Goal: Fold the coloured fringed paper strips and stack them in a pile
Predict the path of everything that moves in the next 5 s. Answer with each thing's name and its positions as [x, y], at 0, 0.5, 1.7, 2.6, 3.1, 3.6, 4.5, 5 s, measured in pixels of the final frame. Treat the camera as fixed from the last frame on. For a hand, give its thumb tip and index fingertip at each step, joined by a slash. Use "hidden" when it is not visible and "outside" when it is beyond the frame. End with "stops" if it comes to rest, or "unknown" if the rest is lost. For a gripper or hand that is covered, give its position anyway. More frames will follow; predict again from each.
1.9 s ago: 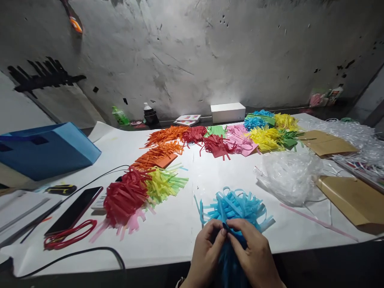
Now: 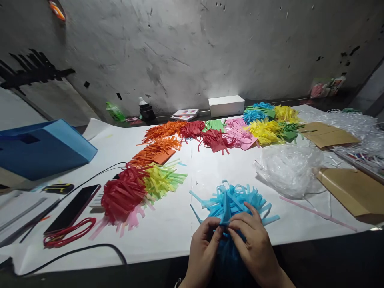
folded stack of blue fringed paper: [228, 216] [229, 215] [232, 218] [232, 216] [232, 215] [236, 215] [234, 222] [232, 222]
left hand: [223, 227]/[224, 228] [225, 225]/[226, 227] [225, 225]/[227, 232] [227, 225]/[228, 232] [228, 226]/[229, 232] [225, 227]/[231, 223] [219, 218]/[230, 214] [224, 224]/[232, 227]
right hand: [234, 225]/[228, 230] [235, 225]/[226, 229] [234, 233]/[233, 238] [235, 230]/[237, 238] [239, 232]/[235, 237] [247, 220]/[243, 218] [250, 205]/[240, 202] [248, 200]/[244, 203]

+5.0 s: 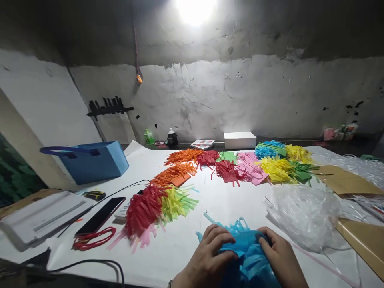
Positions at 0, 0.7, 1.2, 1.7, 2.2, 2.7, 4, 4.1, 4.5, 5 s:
folded stack of blue fringed paper: [240, 248] [187, 195] [198, 163] [204, 168] stops
blue fringed paper strip: hidden hidden hidden [256, 241] [253, 257] [259, 253] [234, 249] [234, 250] stops
left hand: [232, 253]/[240, 259] [165, 177]/[164, 177] [198, 153]/[197, 152] [248, 231]/[260, 228] [241, 242]/[248, 220] [244, 226]/[253, 236] [229, 274]/[239, 267] [229, 271]/[238, 268] stops

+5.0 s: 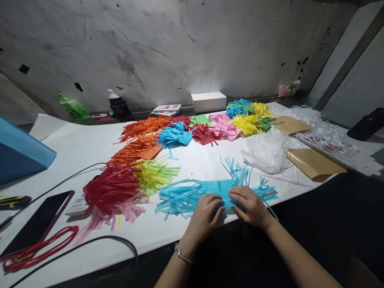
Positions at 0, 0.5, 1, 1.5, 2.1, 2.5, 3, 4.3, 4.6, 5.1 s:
blue fringed paper strip: [220, 194] [223, 193] [222, 193] [222, 195] [221, 200] [223, 203] [222, 200] [222, 200] [222, 197] [226, 204]
left hand: [223, 208]/[226, 205] [221, 211]/[227, 208] [220, 211]/[226, 206] [222, 209]/[226, 211] [208, 209]/[214, 210] [218, 215]/[222, 216] [210, 199]/[208, 208] [210, 201]/[209, 207] [217, 201]/[220, 201] [216, 208]/[220, 210]
right hand: [236, 205]/[228, 197] [239, 203]/[237, 209] [236, 203]/[233, 208] [237, 204]/[228, 206] [230, 199]/[232, 204] [237, 205]/[232, 213] [231, 189]/[228, 190] [230, 192]/[229, 196] [229, 197]/[224, 198] [243, 200]/[235, 203]

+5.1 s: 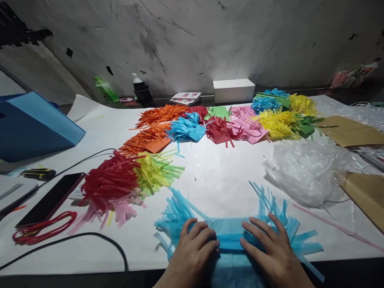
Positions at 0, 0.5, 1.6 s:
left hand: [216, 242]/[220, 245] [211, 233]/[216, 237] [216, 237]/[221, 241]
right hand: [256, 246]/[244, 242] [248, 225]/[246, 232] [248, 235]/[245, 244]

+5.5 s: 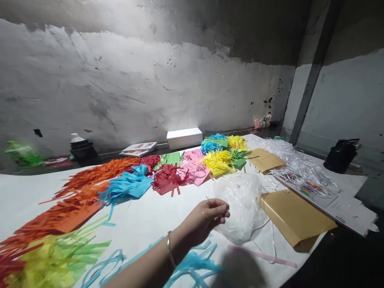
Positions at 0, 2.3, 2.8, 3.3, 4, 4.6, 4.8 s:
blue fringed paper strip: [171, 268] [171, 268] [171, 268] outside outside outside outside
left hand: [231, 208]/[230, 211] outside unknown

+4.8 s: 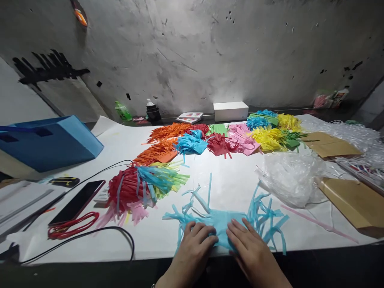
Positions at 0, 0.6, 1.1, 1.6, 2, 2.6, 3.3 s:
blue fringed paper strip: [223, 228] [232, 228] [232, 230] [229, 236] [229, 236] [232, 247] [232, 251]
left hand: [209, 238]/[218, 241] [217, 218]/[216, 225] [224, 232]/[225, 222] [214, 232]/[217, 241] [217, 235]/[223, 237] [216, 240]/[216, 247] [217, 244]/[219, 250]
right hand: [241, 247]/[229, 235] [245, 221]/[245, 215] [244, 236]/[236, 237] [247, 237]/[242, 241] [244, 239]/[234, 234] [249, 241]/[248, 249] [248, 247]/[244, 252]

